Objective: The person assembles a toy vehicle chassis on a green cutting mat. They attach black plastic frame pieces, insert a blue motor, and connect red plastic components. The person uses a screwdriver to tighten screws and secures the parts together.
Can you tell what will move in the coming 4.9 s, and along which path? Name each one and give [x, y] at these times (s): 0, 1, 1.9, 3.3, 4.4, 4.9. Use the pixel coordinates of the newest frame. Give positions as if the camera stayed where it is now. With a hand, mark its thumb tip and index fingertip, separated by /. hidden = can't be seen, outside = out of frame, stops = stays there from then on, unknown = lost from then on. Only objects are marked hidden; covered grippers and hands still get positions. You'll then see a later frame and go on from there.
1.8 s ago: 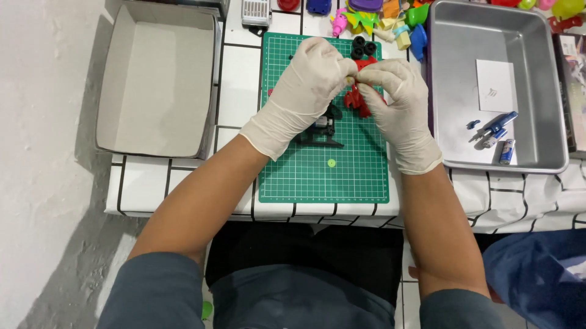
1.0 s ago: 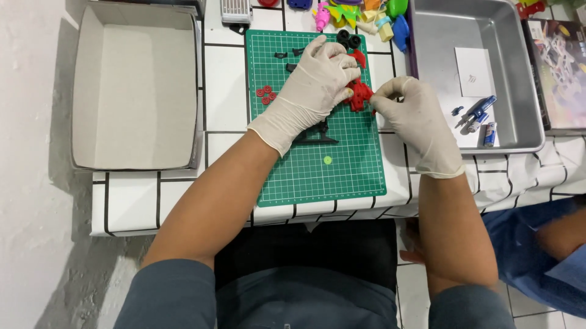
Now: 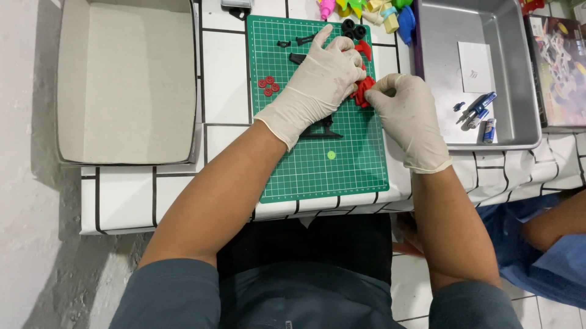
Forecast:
red toy car body shell: [363, 80] [365, 73] [360, 34] [367, 96] stops
left hand: [357, 84]/[357, 79] [362, 57]/[364, 32] [374, 62]/[372, 61] [286, 11]/[285, 14] [301, 15]/[301, 17] [303, 124]/[304, 104]
right hand: [369, 93]/[370, 101] [379, 100]/[374, 104] [371, 78]/[372, 76] [386, 92]/[382, 92] [349, 46]/[347, 35] [356, 32]/[353, 19]

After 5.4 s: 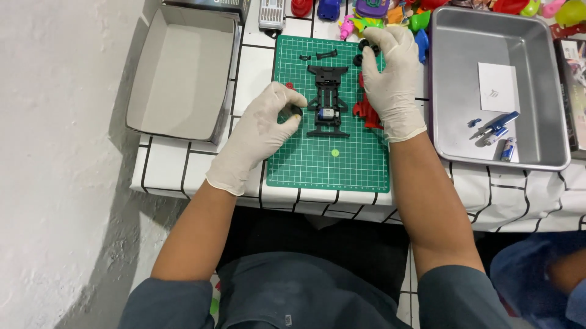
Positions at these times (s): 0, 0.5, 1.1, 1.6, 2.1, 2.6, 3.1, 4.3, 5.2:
black toy car chassis with motor: [327, 101] [327, 101] [329, 106] [312, 133] [310, 153] [310, 153] [310, 153] [310, 153] [318, 145]
small lime green gear: [335, 153] [336, 153] [338, 153] [348, 154] [345, 153] [330, 128] [345, 135] [337, 128] hidden
black wheel on metal axle: [296, 111] hidden hidden hidden hidden [321, 161] [338, 166] [359, 162] [345, 190]
left hand: [296, 119]/[306, 109] [310, 77]/[305, 76] [324, 84]/[309, 81] [291, 131]/[269, 127] [307, 151]/[303, 145] [327, 124]/[331, 123] [339, 132]/[345, 134] [333, 128]/[334, 129] [335, 130]/[335, 131]
right hand: [368, 51]/[364, 36] [333, 154]/[339, 147] [343, 154]/[339, 153] [353, 157]/[349, 151] [348, 154]/[344, 152] [317, 171]/[323, 153] [328, 170]/[328, 169] [355, 168]/[362, 153] [345, 192]/[342, 180]

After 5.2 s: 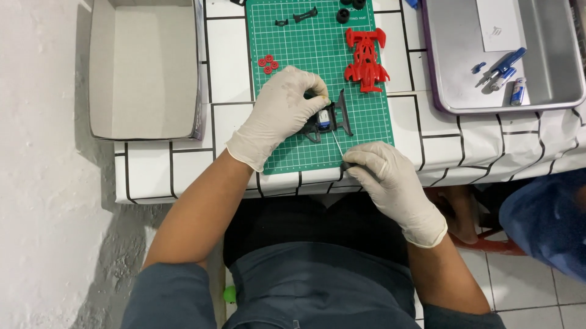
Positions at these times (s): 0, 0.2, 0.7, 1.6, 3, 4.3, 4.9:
black toy car chassis with motor: [311, 122] [310, 122] [310, 121] [311, 121] [313, 123] [339, 132] [349, 156]
black wheel on metal axle: [347, 165] [346, 164] [346, 162] [354, 158] [339, 141] [378, 116] [393, 133]
left hand: [326, 100]/[327, 101] [325, 101]/[327, 102] [320, 97]/[325, 98] [323, 94]/[320, 102] [323, 97]/[322, 104] [339, 99]/[332, 80] [344, 133]/[337, 107]
right hand: [348, 168]/[343, 156] [346, 167]/[343, 155] [347, 165]/[343, 152] [356, 158]/[353, 148] [343, 137]/[340, 129] [373, 123]/[381, 102] [386, 142]/[392, 117]

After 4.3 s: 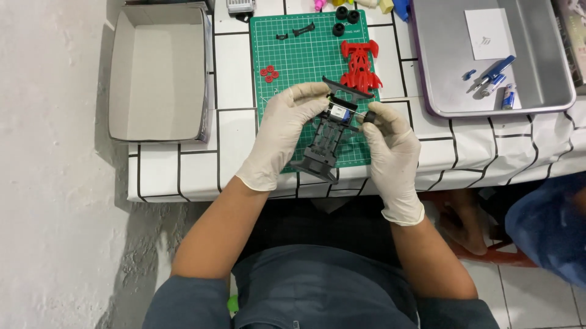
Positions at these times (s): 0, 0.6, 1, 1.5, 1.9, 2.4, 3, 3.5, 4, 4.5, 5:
black toy car chassis with motor: [331, 131] [342, 148] [347, 163] [347, 178] [349, 182] [348, 184] [349, 181] [347, 182] [352, 177] [343, 179] [340, 113]
black wheel on metal axle: [370, 118] [382, 133] [390, 151] [395, 175] [400, 174] [396, 172] [395, 165] [396, 173] [381, 173] [359, 191] [345, 149]
left hand: [332, 102]/[326, 86] [335, 132]/[330, 109] [339, 148]/[336, 124] [346, 169]/[344, 142] [346, 181]/[351, 151] [345, 176]/[351, 150] [345, 167]/[344, 138] [351, 175]/[351, 149] [349, 177]/[344, 147] [351, 178]/[353, 148] [239, 142]/[218, 106]
right hand: [365, 125]/[372, 105] [375, 140]/[381, 118] [384, 160]/[391, 136] [394, 184]/[398, 164] [403, 182]/[403, 163] [396, 178]/[393, 162] [394, 173]/[391, 152] [389, 183]/[390, 159] [383, 189]/[390, 161] [372, 194]/[373, 145] [357, 142]/[352, 122]

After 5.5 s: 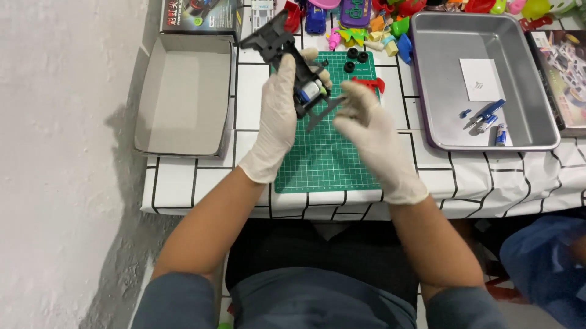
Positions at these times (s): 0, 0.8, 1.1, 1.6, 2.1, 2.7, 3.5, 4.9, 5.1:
black toy car chassis with motor: [297, 73] [295, 56] [292, 55] [294, 56] [292, 54] [289, 57] [293, 61] [299, 66] [299, 66]
small lime green gear: [323, 90] [315, 75] [313, 75] [312, 75] [310, 74] [307, 75] [310, 81] [320, 83] [320, 83]
black wheel on metal axle: [300, 110] [292, 87] [289, 86] [289, 85] hidden hidden hidden [295, 97] [294, 96]
black toy wheel: [349, 67] [331, 69] [324, 75] [326, 75] [324, 74] [321, 75] [321, 81] [326, 77] [327, 79]
left hand: [289, 62]/[317, 57] [278, 44]/[314, 44] [276, 44]/[309, 44] [279, 43]/[311, 48] [288, 40]/[312, 49] [289, 47]/[306, 45] [297, 54]/[306, 46] [307, 56]/[309, 69] [305, 57]/[308, 70]
right hand: [335, 120]/[332, 91] [334, 76]/[323, 57] [326, 84]/[317, 59] [325, 84]/[320, 65] [321, 83]/[323, 57] [321, 77]/[323, 70] [320, 80]/[322, 74] [333, 69]/[324, 57] [334, 72]/[324, 61]

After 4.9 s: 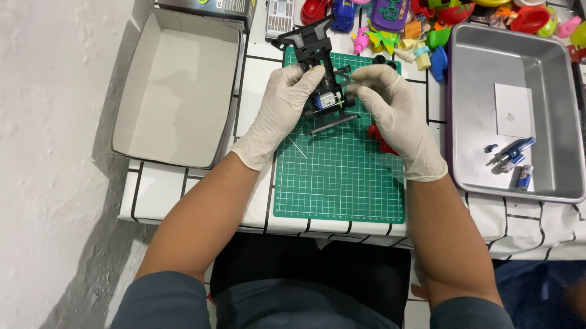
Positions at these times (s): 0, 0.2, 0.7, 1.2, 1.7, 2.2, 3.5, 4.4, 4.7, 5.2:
black toy car chassis with motor: [318, 78] [318, 77] [317, 76] [318, 76] [317, 76] [324, 84] [338, 118] [339, 130] stops
small lime green gear: [340, 101] [340, 101] [339, 101] [341, 103] [339, 102] [344, 108] [341, 147] [348, 151] stops
black wheel on metal axle: [309, 113] [307, 112] [308, 112] [309, 114] [308, 113] [314, 119] [316, 138] [319, 149] stops
black toy wheel: [350, 99] [349, 98] [348, 98] [350, 100] [348, 99] [350, 106] [348, 150] [354, 156] stops
left hand: [329, 69]/[329, 83] [327, 69]/[328, 83] [332, 66]/[334, 80] [335, 66]/[335, 81] [336, 64]/[336, 80] [349, 72]/[346, 87] [345, 112]/[350, 117] [299, 61]/[303, 55] [312, 82]/[318, 79] [294, 144]/[292, 143]
right hand: [358, 90]/[350, 74] [359, 92]/[349, 78] [354, 100]/[344, 84] [357, 91]/[349, 94] [351, 97]/[345, 93] [353, 98]/[348, 102] [351, 103]/[353, 89] [348, 113]/[345, 98] [389, 84]/[377, 71] [387, 73]/[392, 56]

